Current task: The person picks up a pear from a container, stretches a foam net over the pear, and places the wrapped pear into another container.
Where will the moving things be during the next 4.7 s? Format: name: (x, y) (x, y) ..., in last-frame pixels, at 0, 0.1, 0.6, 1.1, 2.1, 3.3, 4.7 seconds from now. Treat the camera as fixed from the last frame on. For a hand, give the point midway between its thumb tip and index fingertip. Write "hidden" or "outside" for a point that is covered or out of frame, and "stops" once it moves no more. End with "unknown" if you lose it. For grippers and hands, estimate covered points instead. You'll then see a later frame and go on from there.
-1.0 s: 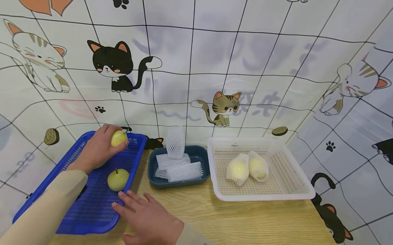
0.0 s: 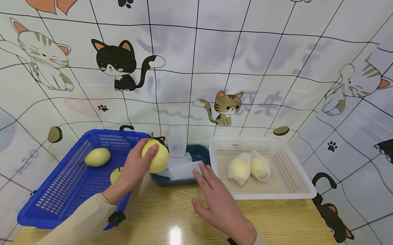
yellow pear: (155, 157) (161, 162) (176, 189) (183, 204) (185, 216) stops
left hand: (159, 143) (165, 149) (178, 174) (184, 194) (184, 206) (177, 197) (175, 139)
right hand: (195, 186) (199, 186) (207, 187) (201, 198) (192, 216) (195, 209) (207, 192)

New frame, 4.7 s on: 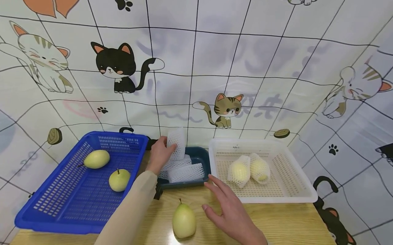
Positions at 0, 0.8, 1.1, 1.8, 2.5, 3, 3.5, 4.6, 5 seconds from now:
white foam net sleeve: (176, 144) (180, 150) (187, 167) (190, 181) (189, 187) (197, 181) (190, 180) (190, 186) (187, 191)
left hand: (174, 141) (179, 154) (182, 169) (188, 185) (188, 185) (178, 181) (186, 187) (184, 185) (180, 181)
right hand: (206, 195) (205, 188) (209, 183) (200, 187) (201, 188) (208, 178) (202, 177) (200, 180) (198, 184)

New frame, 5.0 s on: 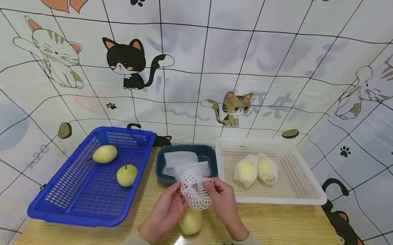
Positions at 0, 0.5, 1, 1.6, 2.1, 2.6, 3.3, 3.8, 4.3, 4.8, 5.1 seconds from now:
white foam net sleeve: (195, 189) (189, 193) (190, 191) (187, 187) (185, 193) (183, 194) (183, 194) (186, 196) (186, 200) stops
left hand: (187, 179) (183, 182) (180, 181) (178, 196) (178, 196) (178, 198) (181, 210) (187, 217) (184, 221) stops
right hand: (205, 182) (205, 183) (209, 181) (201, 192) (196, 196) (192, 195) (197, 198) (199, 202) (202, 214) (193, 215) (193, 215)

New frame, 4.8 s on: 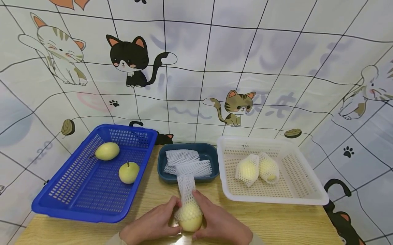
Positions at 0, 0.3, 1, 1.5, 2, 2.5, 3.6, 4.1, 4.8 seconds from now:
yellow pear: (190, 216) (190, 215) (190, 214) (189, 210) (190, 207) (189, 206) (188, 203) (191, 198) (189, 198)
white foam net sleeve: (187, 198) (188, 198) (190, 195) (190, 193) stops
left hand: (185, 220) (187, 220) (190, 209) (187, 203) (187, 200) (187, 200) (191, 200) (192, 200) (189, 198)
right hand: (194, 213) (194, 213) (196, 211) (194, 212) (192, 207) (195, 208) (194, 204) stops

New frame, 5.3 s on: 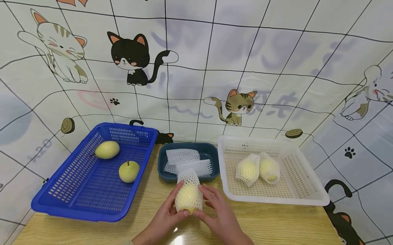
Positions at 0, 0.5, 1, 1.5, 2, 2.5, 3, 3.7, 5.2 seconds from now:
yellow pear: (188, 197) (187, 193) (188, 194) (185, 199) (183, 201) (181, 198) (182, 189) (189, 189) (202, 192)
white foam net sleeve: (189, 192) (188, 189) (189, 192) (187, 196) (185, 197) (185, 196) (184, 188) (189, 189) (201, 192)
left hand: (188, 196) (188, 196) (186, 196) (188, 200) (186, 201) (183, 198) (184, 192) (190, 195) (192, 209)
right hand: (198, 200) (200, 204) (209, 188) (203, 188) (201, 187) (203, 187) (202, 184) (202, 184) (206, 185)

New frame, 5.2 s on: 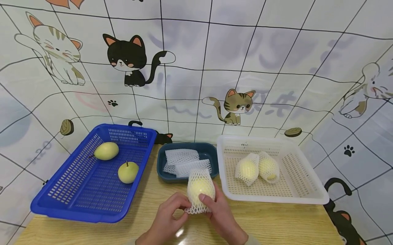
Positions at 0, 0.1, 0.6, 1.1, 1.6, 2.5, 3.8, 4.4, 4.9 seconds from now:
yellow pear: (201, 191) (203, 189) (222, 180) (258, 172) (292, 172) (286, 182) (290, 187) stops
white foam net sleeve: (200, 191) (203, 189) (222, 178) (258, 172) (291, 172) (283, 180) (290, 185) stops
left hand: (192, 209) (193, 209) (184, 195) (179, 191) (178, 188) (178, 188) (128, 156) (124, 147) (128, 147)
right hand: (206, 184) (207, 183) (226, 176) (262, 168) (293, 168) (285, 181) (222, 181) (158, 211) (135, 210)

